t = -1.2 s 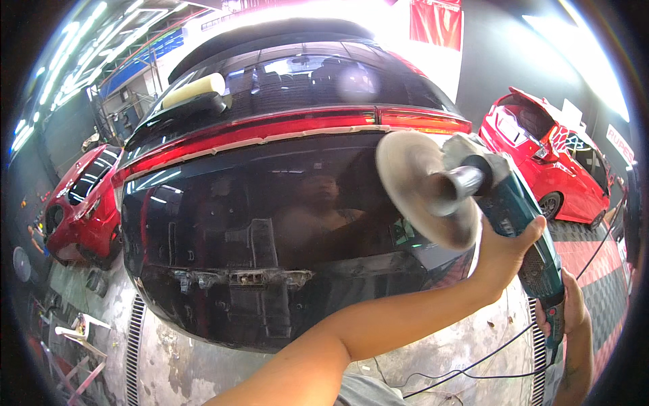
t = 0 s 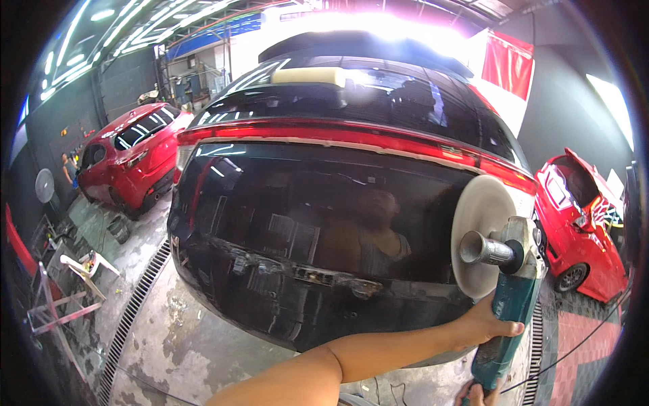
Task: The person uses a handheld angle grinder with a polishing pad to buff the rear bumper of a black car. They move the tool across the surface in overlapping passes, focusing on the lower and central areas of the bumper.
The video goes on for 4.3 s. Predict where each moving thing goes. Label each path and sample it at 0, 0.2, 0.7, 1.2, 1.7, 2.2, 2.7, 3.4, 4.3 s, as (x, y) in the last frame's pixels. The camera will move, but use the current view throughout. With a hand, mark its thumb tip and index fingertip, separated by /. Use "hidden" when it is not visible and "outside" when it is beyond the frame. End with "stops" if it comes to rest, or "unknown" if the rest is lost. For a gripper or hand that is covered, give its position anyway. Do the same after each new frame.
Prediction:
teal angle grinder with polishing pad: (512, 279) (491, 254) (194, 169) (141, 204) (327, 251) (231, 212) (152, 229) (186, 212) (139, 208)
left hand: (522, 328)/(517, 294) (526, 301)/(509, 262) (172, 173)/(206, 164) (129, 214)/(160, 191) (271, 309)/(329, 278) (175, 239)/(215, 231) (124, 239)/(156, 230) (129, 232)/(152, 232) (124, 215)/(150, 212)
right hand: (477, 383)/(469, 386) (503, 390)/(499, 386) (137, 271)/(250, 240) (127, 273)/(172, 247) (284, 378)/(288, 375) (221, 329)/(231, 329) (120, 272)/(157, 279) (114, 296)/(154, 324) (130, 256)/(158, 252)

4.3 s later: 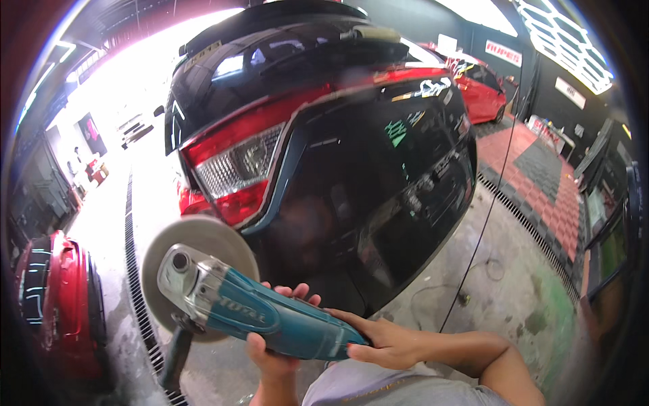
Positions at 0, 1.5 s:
teal angle grinder with polishing pad: (235, 302) (220, 301)
left hand: (243, 338)/(265, 283) (227, 344)/(251, 292)
right hand: (349, 351)/(337, 306) (277, 370)/(289, 321)

